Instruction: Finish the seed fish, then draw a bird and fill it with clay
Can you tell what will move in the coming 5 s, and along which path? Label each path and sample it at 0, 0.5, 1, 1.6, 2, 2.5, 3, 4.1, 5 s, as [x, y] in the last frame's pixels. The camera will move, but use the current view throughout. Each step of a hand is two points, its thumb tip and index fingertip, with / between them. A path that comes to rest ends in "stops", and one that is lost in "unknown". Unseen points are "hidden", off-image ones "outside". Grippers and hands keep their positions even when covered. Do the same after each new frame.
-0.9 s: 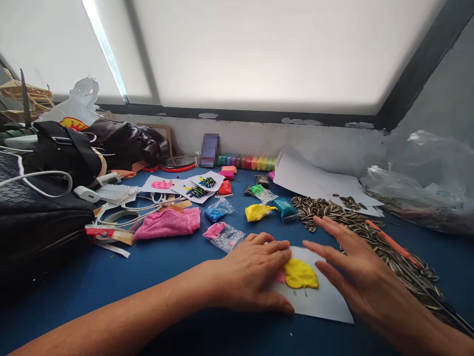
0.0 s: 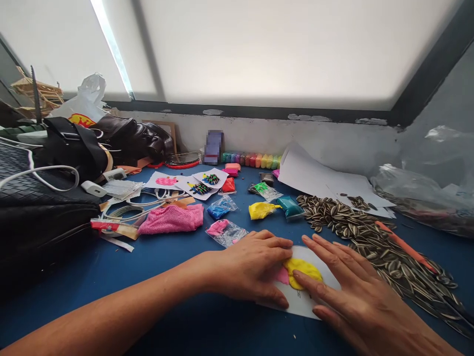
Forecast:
left hand: [289, 312]/[298, 262] [286, 313]/[296, 261] [282, 310]/[287, 264] [275, 300]/[281, 263] [280, 299]/[287, 264] [278, 302]/[284, 272] [277, 306]/[289, 273] [278, 303]/[290, 269] [283, 307]/[298, 253]
right hand: [316, 296]/[291, 274] [310, 295]/[287, 269] [307, 285]/[285, 264] [297, 268]/[283, 266] [315, 275]/[284, 260] [314, 274]/[283, 268] [324, 276]/[290, 265] [328, 288]/[291, 281] [308, 288]/[307, 283]

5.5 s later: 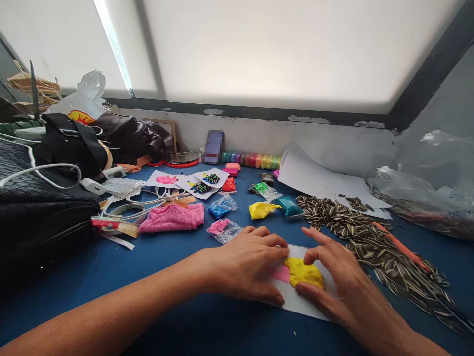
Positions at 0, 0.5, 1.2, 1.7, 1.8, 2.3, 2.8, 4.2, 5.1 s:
right hand: [301, 276]/[307, 269] [296, 275]/[302, 261] [301, 278]/[309, 254] [310, 280]/[320, 250] [310, 282]/[317, 252] [329, 274]/[312, 277] [329, 294]/[301, 290] [327, 279]/[293, 270] [324, 276]/[291, 264]

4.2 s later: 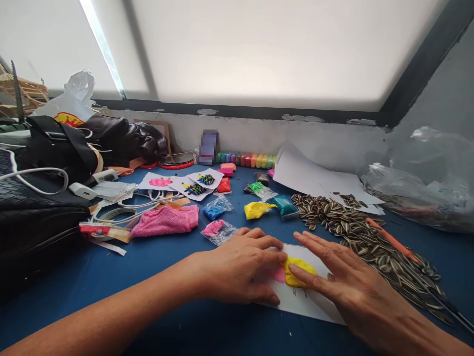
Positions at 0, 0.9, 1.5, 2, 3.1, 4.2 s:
left hand: [278, 309]/[291, 266] [280, 309]/[292, 266] [274, 309]/[293, 269] [261, 287]/[290, 267] [265, 280]/[295, 268] [264, 280]/[295, 268]
right hand: [322, 277]/[288, 270] [318, 274]/[285, 263] [314, 273]/[281, 262] [316, 272]/[279, 259] [334, 275]/[293, 258] [344, 293]/[286, 269]

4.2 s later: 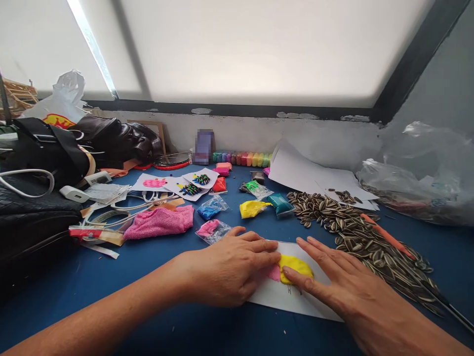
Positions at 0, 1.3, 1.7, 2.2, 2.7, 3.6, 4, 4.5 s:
left hand: [259, 279]/[290, 266] [279, 301]/[287, 257] [279, 299]/[287, 256] [279, 299]/[288, 257] [278, 300]/[286, 258] [278, 301]/[282, 261] [274, 307]/[283, 258] [272, 310]/[284, 257]
right hand: [338, 290]/[281, 267] [342, 301]/[301, 275] [336, 306]/[301, 276] [309, 271]/[296, 243] [296, 267]/[296, 231] [287, 268]/[291, 225] [284, 268]/[289, 221] [293, 268]/[302, 215]

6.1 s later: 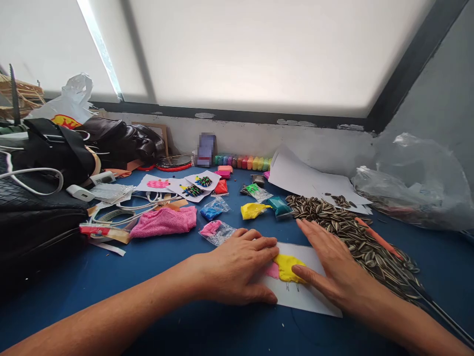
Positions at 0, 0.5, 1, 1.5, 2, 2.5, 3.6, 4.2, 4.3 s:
right hand: [292, 262]/[294, 225] [294, 263]/[296, 225] [295, 269]/[297, 225] [299, 267]/[303, 223] [305, 251]/[297, 229] [307, 278]/[290, 275] [294, 288]/[282, 258] [305, 300]/[290, 258] [311, 312]/[290, 266]

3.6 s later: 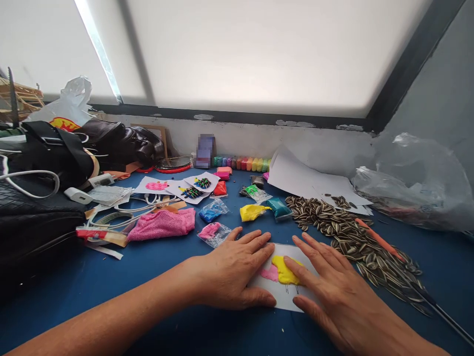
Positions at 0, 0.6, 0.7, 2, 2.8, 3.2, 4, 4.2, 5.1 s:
right hand: [293, 292]/[282, 261] [305, 304]/[289, 261] [311, 317]/[290, 269] [302, 313]/[289, 268] [308, 321]/[290, 275] [305, 301]/[291, 265] [305, 292]/[288, 255] [324, 301]/[301, 262] [307, 280]/[322, 292]

